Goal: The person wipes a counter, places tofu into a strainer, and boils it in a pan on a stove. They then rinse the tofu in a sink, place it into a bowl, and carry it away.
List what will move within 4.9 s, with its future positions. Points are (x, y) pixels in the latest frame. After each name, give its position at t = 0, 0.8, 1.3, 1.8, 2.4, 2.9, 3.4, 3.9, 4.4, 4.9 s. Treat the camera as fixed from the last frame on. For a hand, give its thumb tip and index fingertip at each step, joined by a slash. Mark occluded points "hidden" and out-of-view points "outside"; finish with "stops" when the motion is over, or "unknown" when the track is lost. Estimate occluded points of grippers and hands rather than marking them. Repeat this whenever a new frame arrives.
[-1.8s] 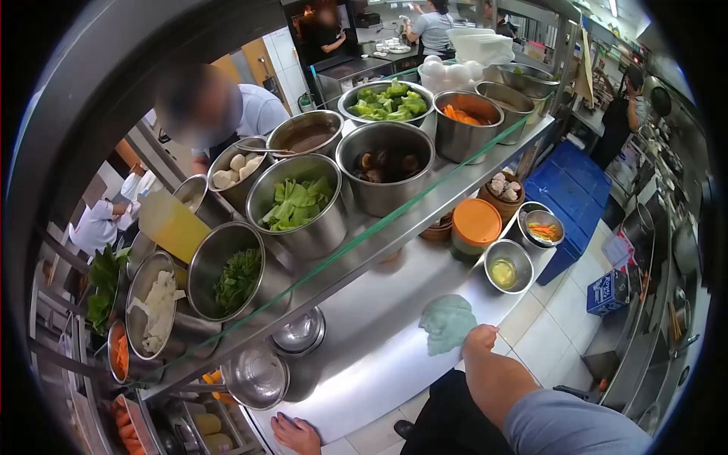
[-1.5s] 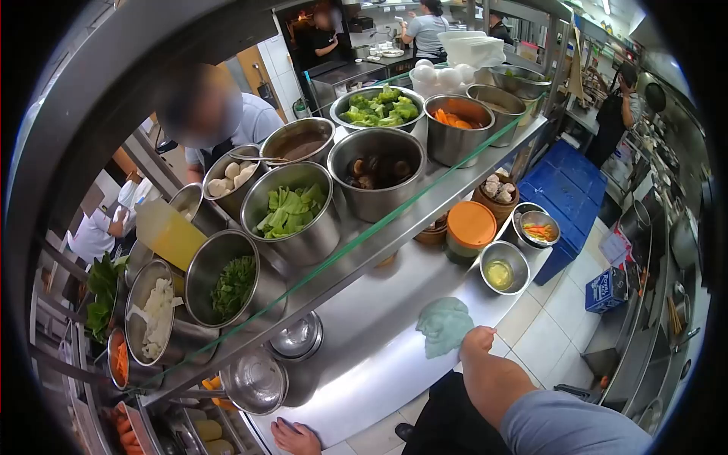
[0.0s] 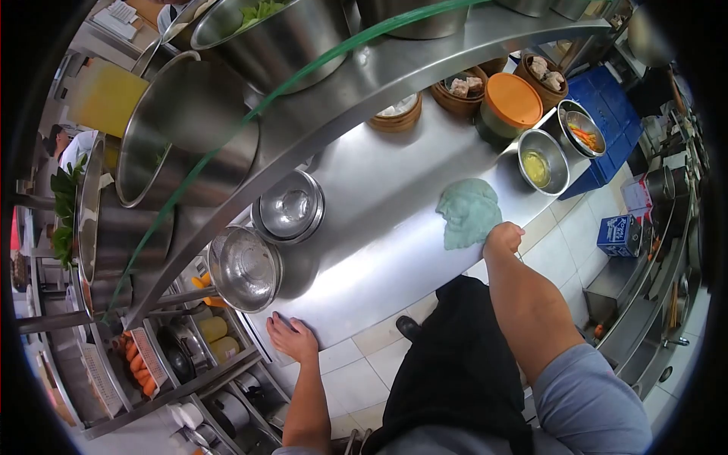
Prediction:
left hand: (294, 322)/(276, 315) (294, 321)/(276, 314) (361, 221)/(332, 197) (335, 144)/(324, 148) (338, 148)/(318, 150) (339, 156)/(320, 156) (359, 183)/(346, 160) (364, 184)/(351, 160) (361, 182)/(337, 158) (336, 141)/(305, 150)

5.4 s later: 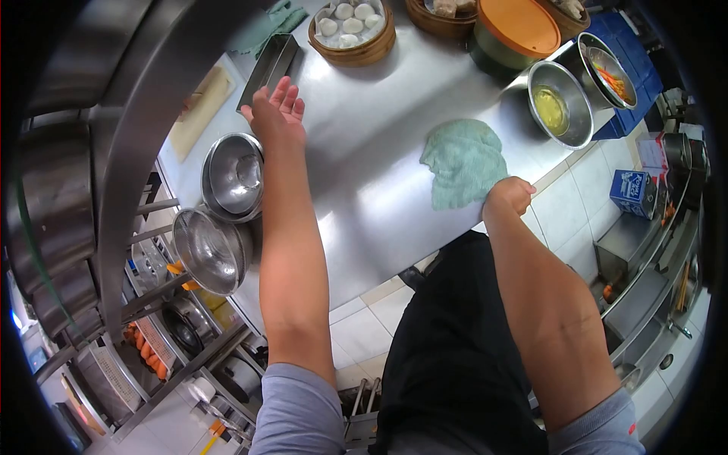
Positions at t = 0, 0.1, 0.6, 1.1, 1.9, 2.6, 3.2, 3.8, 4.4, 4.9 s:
left hand: (267, 87)/(248, 108) (270, 84)/(247, 107) (269, 85)/(270, 89) (263, 87)/(258, 89) (357, 205)/(344, 176) (277, 313)/(261, 298) (276, 315)/(261, 300) stops
right hand: (538, 197)/(516, 203) (539, 197)/(516, 202) (532, 183)/(508, 183) (533, 183)/(509, 182) (535, 186)/(511, 183) (534, 189)/(522, 185) unknown

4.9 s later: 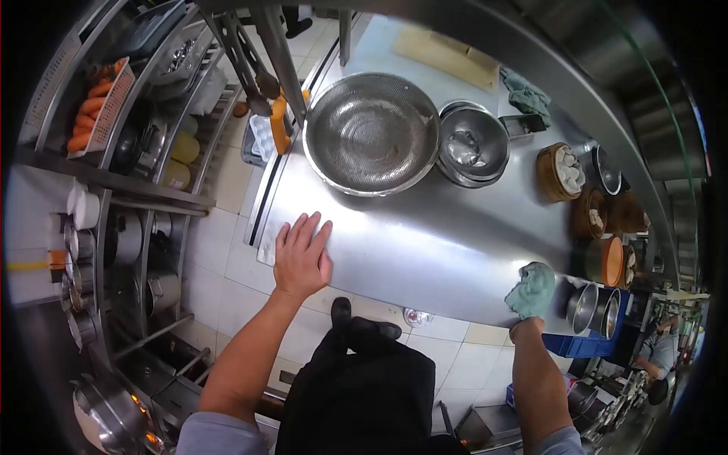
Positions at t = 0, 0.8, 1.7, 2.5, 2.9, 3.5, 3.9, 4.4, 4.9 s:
left hand: (324, 254)/(329, 226) (323, 253)/(329, 226) (325, 256)/(331, 229) (330, 261)/(334, 234) (330, 261)/(335, 234) (338, 393)/(335, 380) outside outside outside
right hand: (533, 322)/(530, 317) (532, 323)/(529, 319) (535, 333)/(527, 325) (535, 333)/(521, 325) (539, 333)/(524, 324) (517, 300)/(503, 295) (329, 338)/(333, 335) (307, 381)/(314, 372) (298, 404)/(304, 393)

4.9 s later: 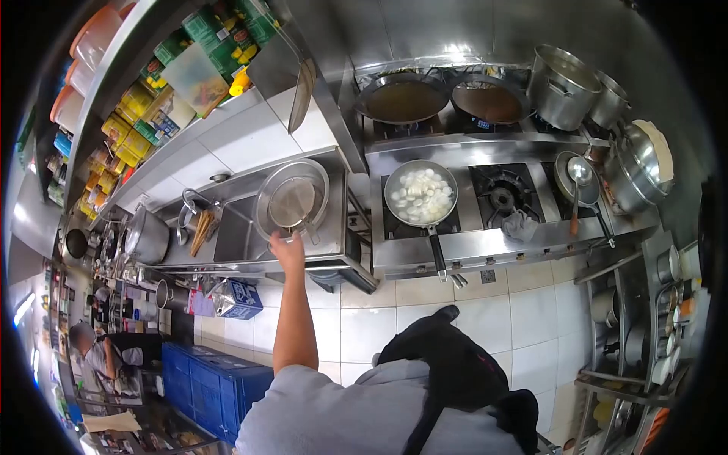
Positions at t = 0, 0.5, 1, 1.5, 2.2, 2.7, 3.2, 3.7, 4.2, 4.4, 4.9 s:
long-handled mesh strainer: (292, 202) (255, 181) (211, 212) (209, 284) (379, 207) (544, 397) (524, 448) outside outside outside outside
left hand: (300, 234)/(284, 228) (277, 255)/(277, 250) (232, 278)/(224, 276) (224, 292)/(221, 291) (320, 324)/(322, 322) (487, 367)/(483, 363) (524, 401)/(513, 390) (522, 432)/(516, 421) (514, 454)/(512, 442) outside/(508, 446) outside/(497, 446)
right hand: (521, 372)/(515, 374) (512, 384)/(512, 383) (508, 387)/(506, 388) (492, 387)/(492, 385) (472, 408)/(469, 408) (437, 441)/(438, 438) (380, 424)/(381, 420) outside outside outside outside

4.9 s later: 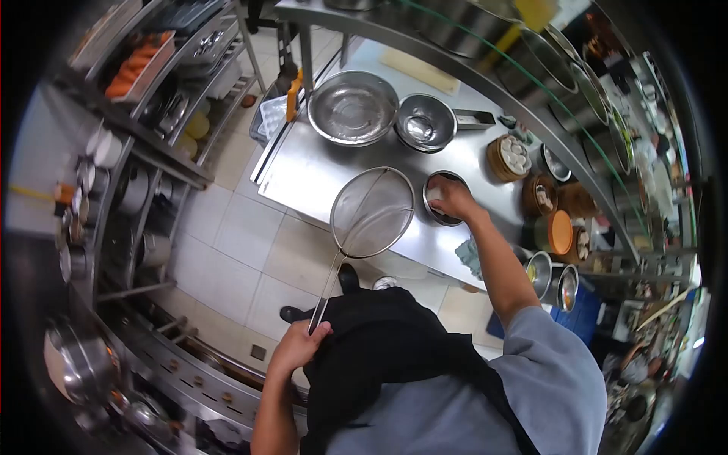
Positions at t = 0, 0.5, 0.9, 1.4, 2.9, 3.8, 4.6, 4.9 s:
long-handled mesh strainer: (372, 214) (381, 209) (387, 206) (383, 201) (374, 203) (384, 204) stops
white tofu cube: hidden (442, 186) (448, 186) (413, 186) (358, 183) (371, 184) stops
left hand: (329, 324)/(328, 334) (343, 319)/(341, 332) (345, 315)/(342, 329) (345, 311)/(353, 324) (343, 311)/(349, 321) (348, 307)/(354, 319) stops
right hand: (433, 205)/(434, 186) (437, 189)/(443, 178) (445, 184)/(449, 178) (411, 195)/(418, 177) (439, 199)/(438, 180) (445, 201)/(442, 187) (437, 203)/(436, 191) (438, 200)/(437, 190)

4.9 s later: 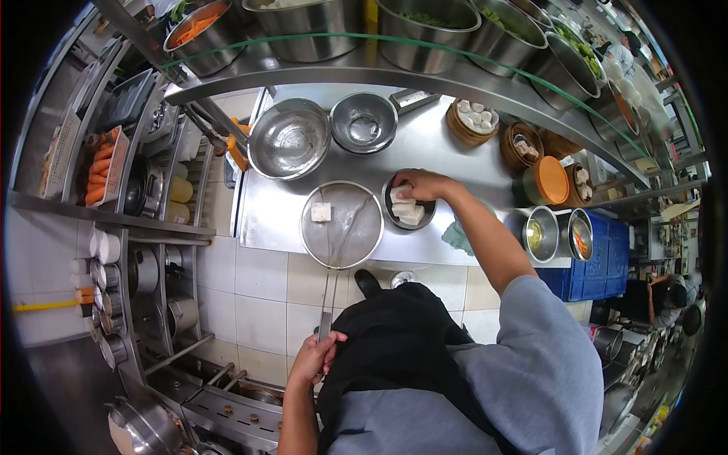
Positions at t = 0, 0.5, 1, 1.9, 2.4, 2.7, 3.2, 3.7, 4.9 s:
white tofu cube: (402, 195) (353, 207) (334, 238) (337, 234) (336, 235) (335, 236) (334, 237) (334, 236) (338, 230)
white tofu cube: hidden hidden hidden (409, 193) (370, 197) (354, 201) (355, 204) (353, 204) (358, 194)
right hand: (401, 197)/(399, 186) (355, 218)/(353, 199) (381, 197)/(389, 185) (406, 181)/(403, 187) (371, 207)/(366, 199) (361, 208)/(355, 196) (360, 209)/(359, 198) (358, 206)/(357, 195) (402, 216)/(402, 194)

